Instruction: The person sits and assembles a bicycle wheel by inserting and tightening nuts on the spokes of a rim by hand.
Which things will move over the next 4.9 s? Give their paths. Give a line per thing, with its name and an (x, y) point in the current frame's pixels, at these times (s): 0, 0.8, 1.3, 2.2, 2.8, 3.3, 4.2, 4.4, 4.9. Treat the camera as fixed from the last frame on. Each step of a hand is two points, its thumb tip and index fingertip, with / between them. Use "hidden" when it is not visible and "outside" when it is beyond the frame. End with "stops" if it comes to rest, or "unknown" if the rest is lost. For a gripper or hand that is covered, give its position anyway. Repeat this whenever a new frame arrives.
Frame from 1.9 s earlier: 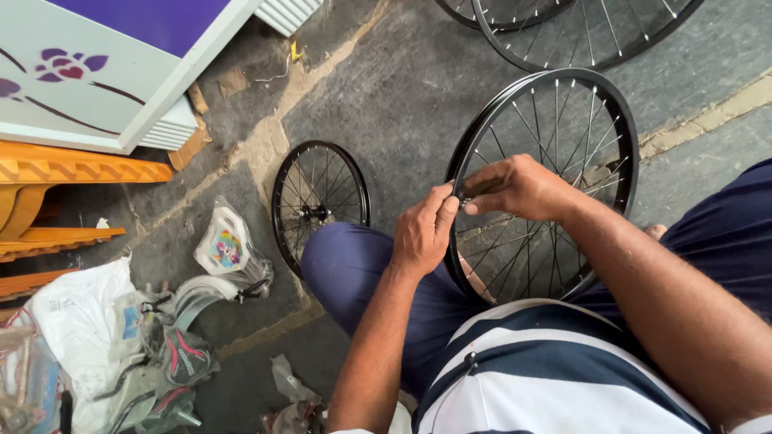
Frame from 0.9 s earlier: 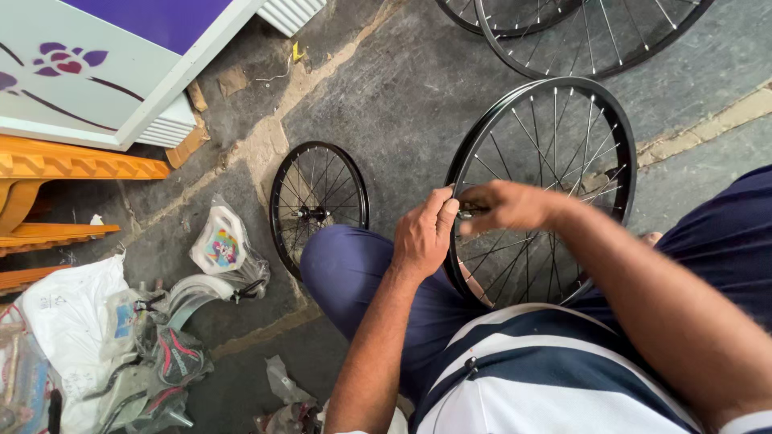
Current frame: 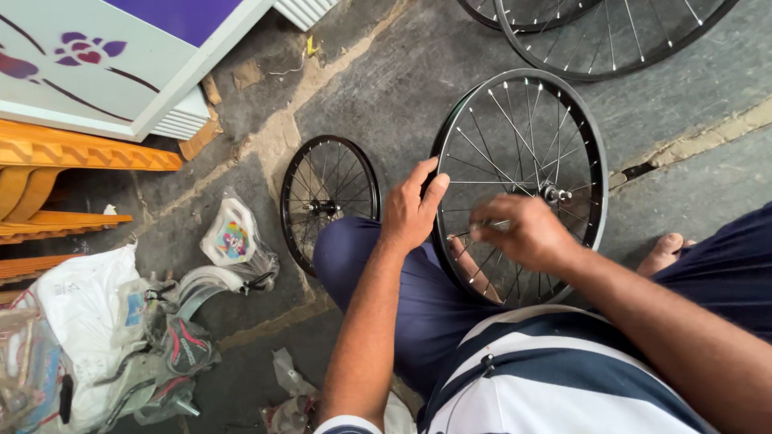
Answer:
black spoked bicycle wheel: (520, 189) (509, 179) (505, 165) (510, 168) (509, 166) (507, 160) (505, 175) (502, 175) (518, 183)
small metal spoke key: (478, 225) hidden hidden hidden (449, 231) (454, 226) (453, 235) (448, 236) (454, 232)
left hand: (444, 173)/(439, 156) (437, 163)/(432, 153) (438, 149)/(433, 149) (440, 151)/(434, 148) (439, 152)/(433, 150) (439, 150)/(435, 149) (444, 157)/(439, 155) (443, 156)/(437, 154) (441, 161)/(436, 158)
right hand: (476, 228)/(473, 214) (450, 240)/(449, 230) (451, 241)/(453, 222) (454, 238)/(449, 225) (457, 244)/(459, 227) (459, 250)/(454, 232) (453, 248)/(445, 229) (448, 243)/(446, 221) (459, 248)/(450, 229)

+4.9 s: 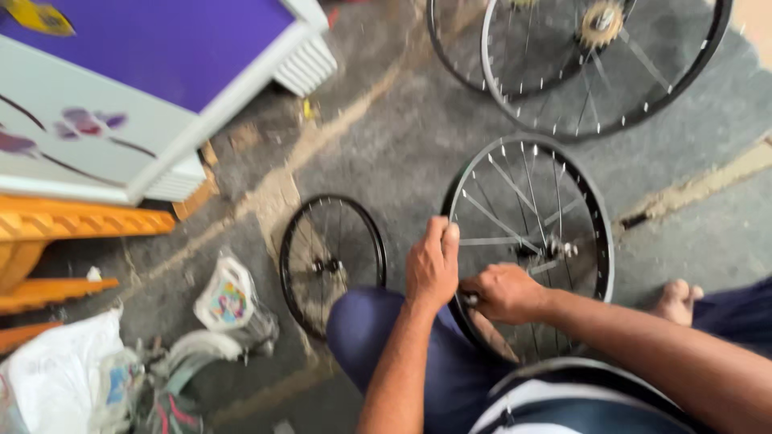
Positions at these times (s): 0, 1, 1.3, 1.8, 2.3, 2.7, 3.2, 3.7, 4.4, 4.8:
small metal spoke key: (469, 297) (493, 250) (467, 270) (466, 274) (469, 276) (469, 277) (465, 278) (467, 271) hidden hidden
left hand: (455, 234)/(449, 230) (451, 256)/(441, 257) (453, 258)/(448, 264) (466, 218)/(452, 200) (468, 220)/(453, 199) (466, 218)/(449, 200) (463, 219)/(453, 210) (463, 217)/(454, 209) (463, 221)/(448, 212) (467, 219)/(455, 215)
right hand: (476, 313)/(465, 293) (492, 262)/(491, 247) (469, 264)/(467, 259) (466, 287)/(463, 266) (464, 289)/(462, 269) (467, 295)/(476, 273) (468, 284)/(461, 271) (476, 288)/(472, 270) (468, 285)/(465, 266) (466, 283)/(473, 278)

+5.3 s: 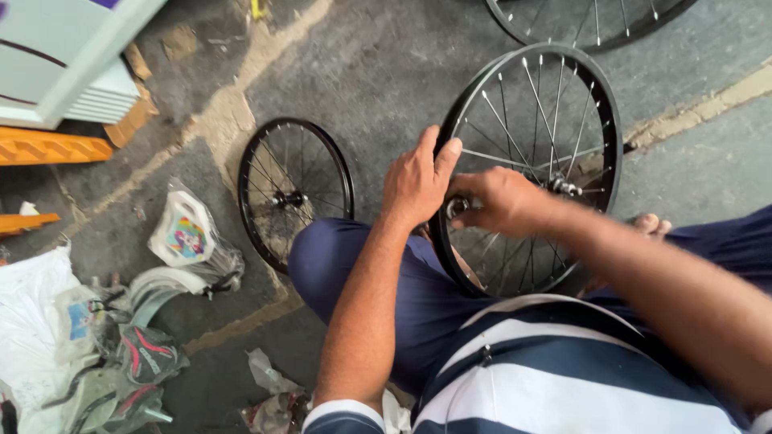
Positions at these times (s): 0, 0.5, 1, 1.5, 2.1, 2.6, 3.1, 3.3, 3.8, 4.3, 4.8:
black spoked bicycle wheel: (526, 172) (528, 175) (524, 173) (526, 192) (529, 191) (522, 181) (527, 188) (526, 182) (530, 179) (528, 174) (522, 174)
small metal spoke key: (456, 207) (456, 211) (455, 215) (455, 220) hidden hidden (459, 217) (457, 219) (459, 216) (461, 212) (469, 179)
left hand: (457, 142)/(438, 125) (456, 143)/(437, 127) (457, 145)/(439, 131) (454, 155)/(445, 151) (453, 152)/(441, 147) (455, 148)/(442, 149) (462, 152)/(449, 142) (458, 150)/(443, 152) (466, 146)/(448, 136) (460, 143)/(446, 140) (445, 184)/(430, 164)
right hand: (455, 224)/(451, 201) (453, 211)/(452, 196) (451, 217)/(455, 211) (459, 230)/(443, 217) (457, 220)/(456, 206) (456, 224)/(457, 214) (460, 226)/(447, 215) (457, 237)/(460, 213) (461, 213)/(462, 201) (458, 231)/(465, 207) (473, 184)/(469, 172)

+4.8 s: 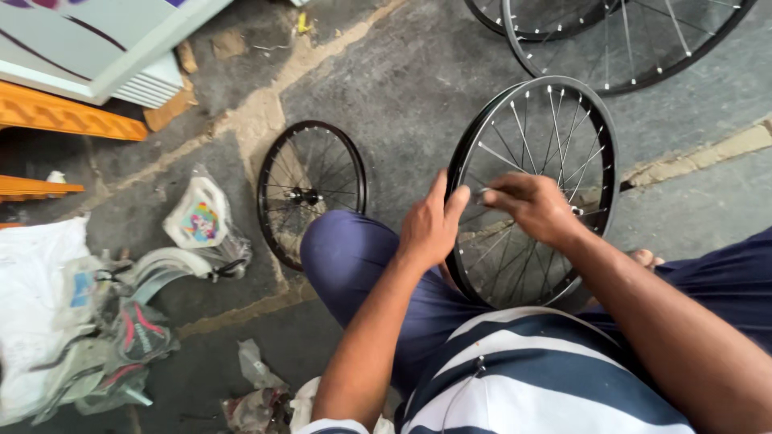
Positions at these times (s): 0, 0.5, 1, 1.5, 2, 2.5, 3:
black spoked bicycle wheel: (533, 193) (525, 198) (513, 199) (509, 197) (511, 195) (518, 209) (520, 205)
small metal spoke key: (484, 193) (456, 236) (454, 231) (455, 236) (459, 227) (464, 239) (467, 232)
left hand: (461, 194)/(448, 175) (457, 166)/(451, 159) (459, 163)/(448, 161) (457, 164)/(447, 152) (461, 159)/(450, 159) (464, 168)/(450, 163) (469, 165)/(451, 150)
right hand: (487, 197)/(484, 186) (456, 232)/(451, 223) (464, 246)/(465, 229) (460, 248)/(451, 234) (471, 248)/(463, 221) (470, 255)/(472, 234) (469, 247)/(459, 221)

